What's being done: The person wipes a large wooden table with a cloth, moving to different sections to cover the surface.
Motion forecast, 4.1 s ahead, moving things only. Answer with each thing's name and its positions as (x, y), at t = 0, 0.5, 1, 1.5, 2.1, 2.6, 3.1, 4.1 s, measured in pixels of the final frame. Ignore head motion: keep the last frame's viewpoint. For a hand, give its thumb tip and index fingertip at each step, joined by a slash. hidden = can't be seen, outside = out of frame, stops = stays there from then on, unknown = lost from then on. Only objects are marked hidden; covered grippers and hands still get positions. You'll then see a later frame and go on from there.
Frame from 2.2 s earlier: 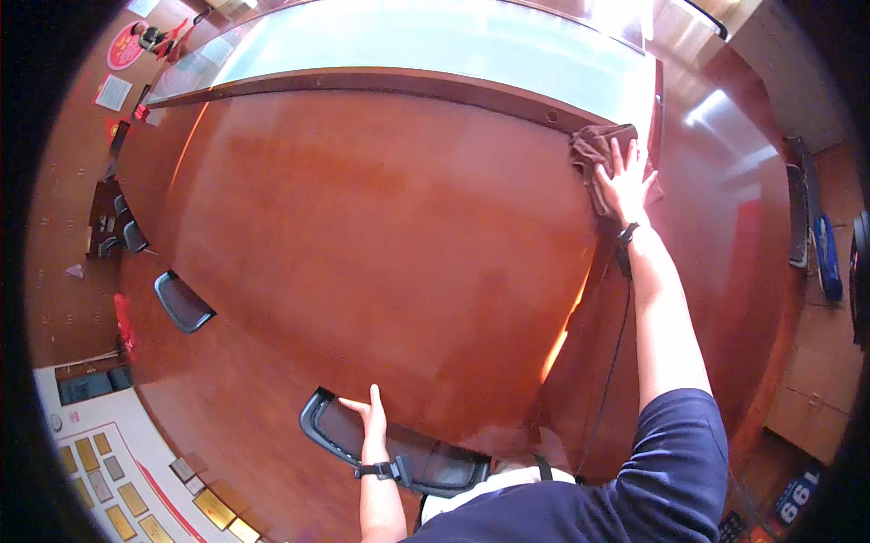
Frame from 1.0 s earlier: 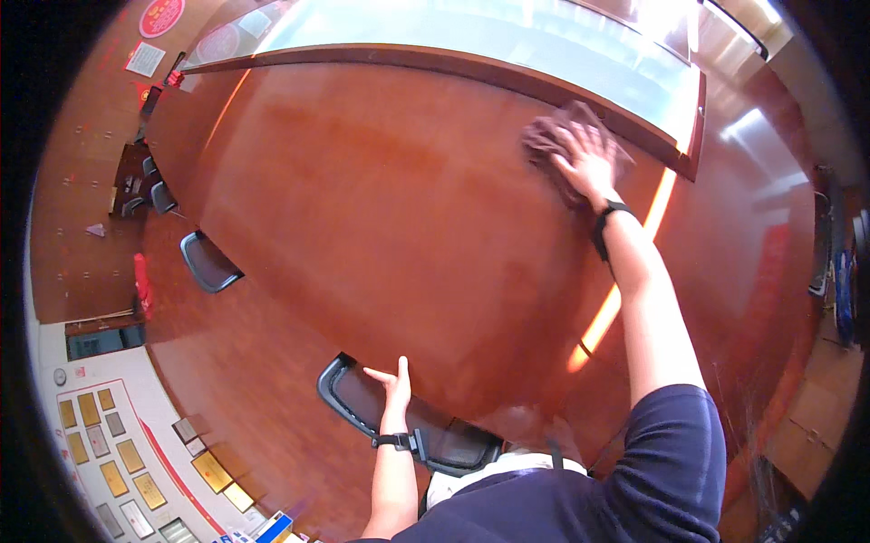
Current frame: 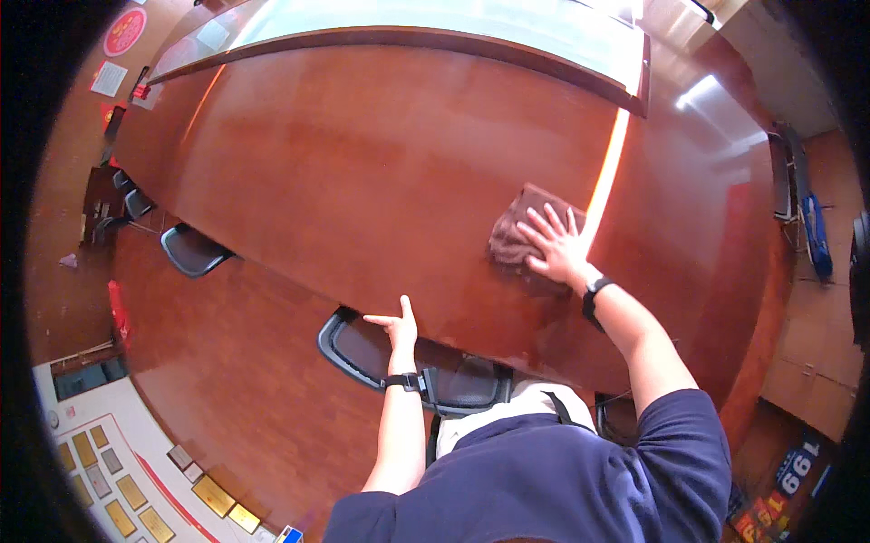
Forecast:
brown cleaning cloth: (536, 232) (546, 101) (442, 214) (630, 228) (629, 301) (624, 358) (684, 363) (634, 360)
left hand: (410, 293)/(366, 316) (406, 310)/(362, 331) (399, 306)/(355, 326) (394, 293)/(353, 314) (400, 299)/(387, 297) (452, 383)/(448, 367) (593, 426)/(609, 401) (569, 443)/(572, 430)
right hand: (534, 258)/(527, 225) (525, 101)/(536, 80) (430, 245)/(418, 214) (610, 232)/(626, 210) (550, 342)/(574, 319) (612, 350)/(637, 339) (677, 356)/(696, 348) (614, 363)/(638, 343)

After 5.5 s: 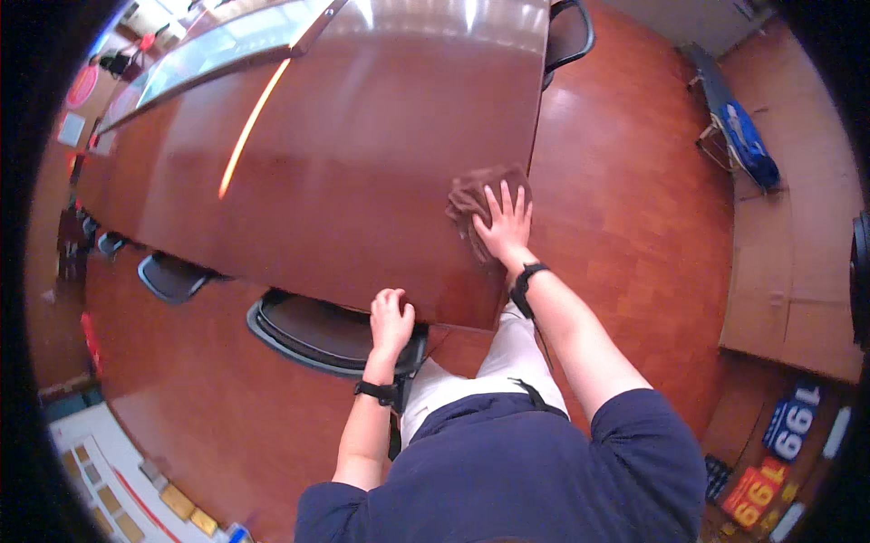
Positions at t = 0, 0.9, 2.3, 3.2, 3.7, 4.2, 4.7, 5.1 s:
brown cleaning cloth: (489, 208) (475, 274) (324, 255) (476, 190) (369, 146) (282, 127) (281, 150) (400, 213)
left hand: (409, 309)/(400, 295) (402, 348)/(401, 347) (401, 363)/(391, 372) (443, 380)/(446, 375) (484, 412)/(487, 410) (510, 419)/(517, 416) (505, 427)/(511, 423) (475, 404)/(485, 396)
right hand: (476, 218)/(488, 187) (477, 302)/(455, 279) (333, 284)/(306, 272) (470, 209)/(452, 183) (366, 162)/(346, 143) (274, 140)/(262, 126) (274, 167)/(260, 153) (412, 246)/(383, 233)

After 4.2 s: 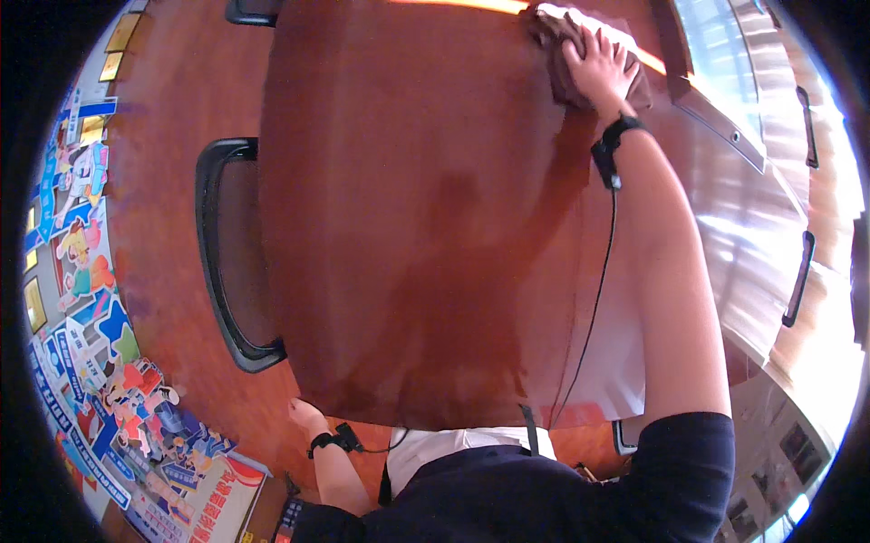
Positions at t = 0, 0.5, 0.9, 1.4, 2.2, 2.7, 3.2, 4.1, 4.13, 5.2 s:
brown cleaning cloth: (587, 53) (551, 61) (464, 284) (542, 373) (584, 321) (622, 199) (612, 51) (570, 312) (559, 325) (601, 368)
left hand: (291, 398)/(297, 396) (282, 400)/(289, 397) (290, 367)/(302, 366) (291, 344)/(298, 336) (337, 379)/(342, 367) unknown
right hand: (566, 43)/(587, 21) (519, 53)/(542, 24) (424, 306)/(432, 269) (523, 373)/(552, 355) (557, 325)/(585, 296) (597, 200)/(615, 166) (592, 33)/(603, 10) (535, 332)/(551, 302) (533, 341)/(548, 312) (586, 366)/(613, 351)

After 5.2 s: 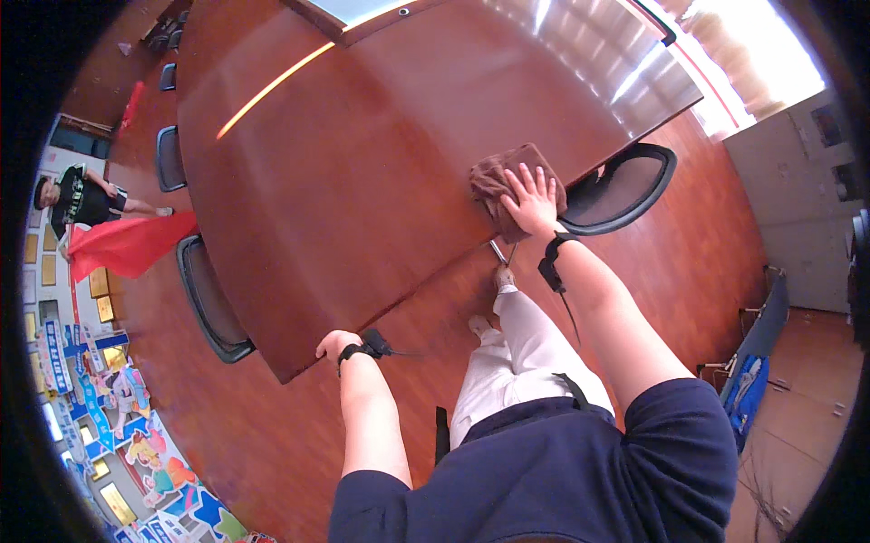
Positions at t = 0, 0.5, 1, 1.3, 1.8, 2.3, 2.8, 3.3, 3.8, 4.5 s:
brown cleaning cloth: (517, 189) (519, 141) (431, 54) (400, 33) (395, 54) (468, 148) (522, 187) (562, 145) (494, 75) (436, 15)
left hand: (318, 351)/(335, 351) (340, 360)/(359, 354) (350, 393)/(370, 393) (351, 404)/(368, 409) (348, 390)/(370, 393) (328, 382)/(346, 378) (334, 353)/(355, 346) (336, 376)/(354, 371) (377, 386)/(364, 396) (385, 378)/(374, 392)
right hand: (503, 197)/(508, 169) (501, 148)/(505, 123) (416, 59)/(417, 41) (384, 40)/(386, 24) (381, 67)/(376, 48) (454, 164)/(451, 136) (507, 198)/(514, 170) (547, 148)/(558, 126) (481, 84)/(479, 63) (422, 19)/(430, 7)

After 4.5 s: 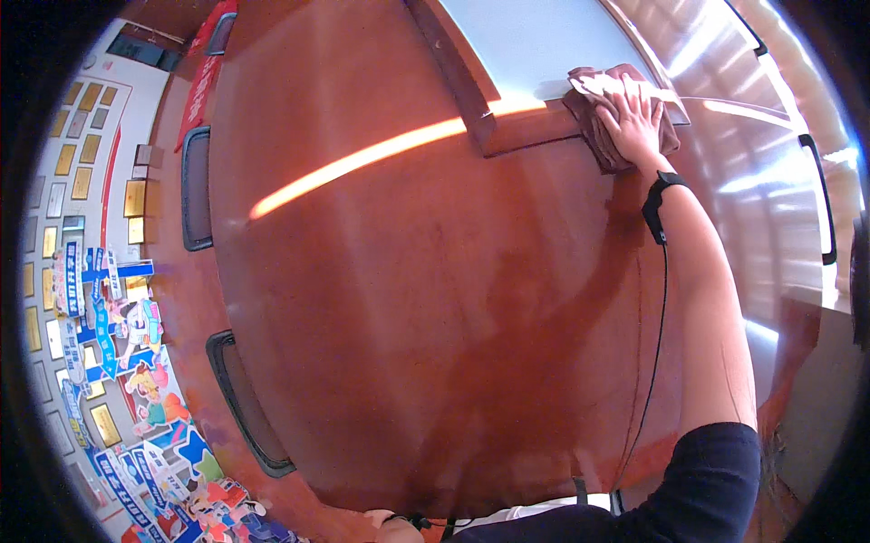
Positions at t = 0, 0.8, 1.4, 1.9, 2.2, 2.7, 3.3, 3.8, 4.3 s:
brown cleaning cloth: (621, 114) (687, 118) (694, 303) (585, 447) (579, 455) (680, 392) (748, 358) (715, 345) (638, 191)
left hand: (400, 501)/(386, 502) (406, 502)/(392, 502) (393, 496)/(379, 494) (382, 459)/(369, 459) (360, 469)/(371, 460) (476, 484)/(474, 475) (559, 489)/(553, 478) (574, 507)/(568, 495) (564, 526)/(559, 520)
right hand: (598, 111)/(614, 90) (674, 107)/(685, 93) (686, 291)/(709, 277) (563, 444)/(592, 430) (559, 455)/(581, 439) (674, 390)/(692, 365) (737, 359)/(752, 333) (701, 363)/(697, 340) (630, 202)/(614, 169)

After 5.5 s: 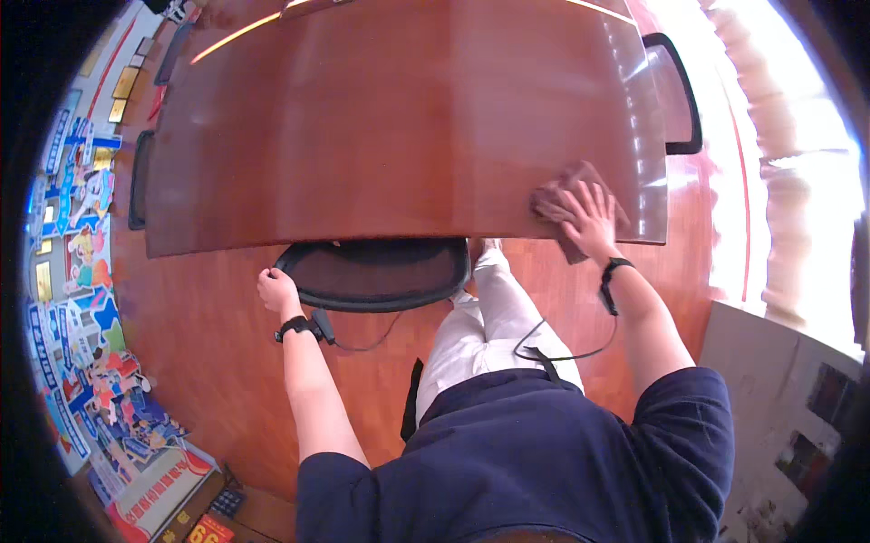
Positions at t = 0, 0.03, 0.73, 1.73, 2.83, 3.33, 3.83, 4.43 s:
brown cleaning cloth: (578, 208) (591, 212) (560, 192) (635, 182) (624, 53) (616, 19) (607, 92) (607, 209)
left hand: (268, 269)/(266, 274) (268, 269)/(264, 272) (354, 222)/(335, 238) (358, 228)/(352, 251) (321, 290)/(344, 299) (319, 304)/(336, 338) (327, 278)/(341, 278) (339, 262)/(369, 262)
right hand: (560, 221)/(561, 192) (576, 225)/(579, 196) (539, 209)/(536, 175) (620, 187)/(630, 162) (611, 47)/(619, 33) (611, 15)/(619, 5) (591, 96)/(599, 75) (583, 221)/(588, 190)

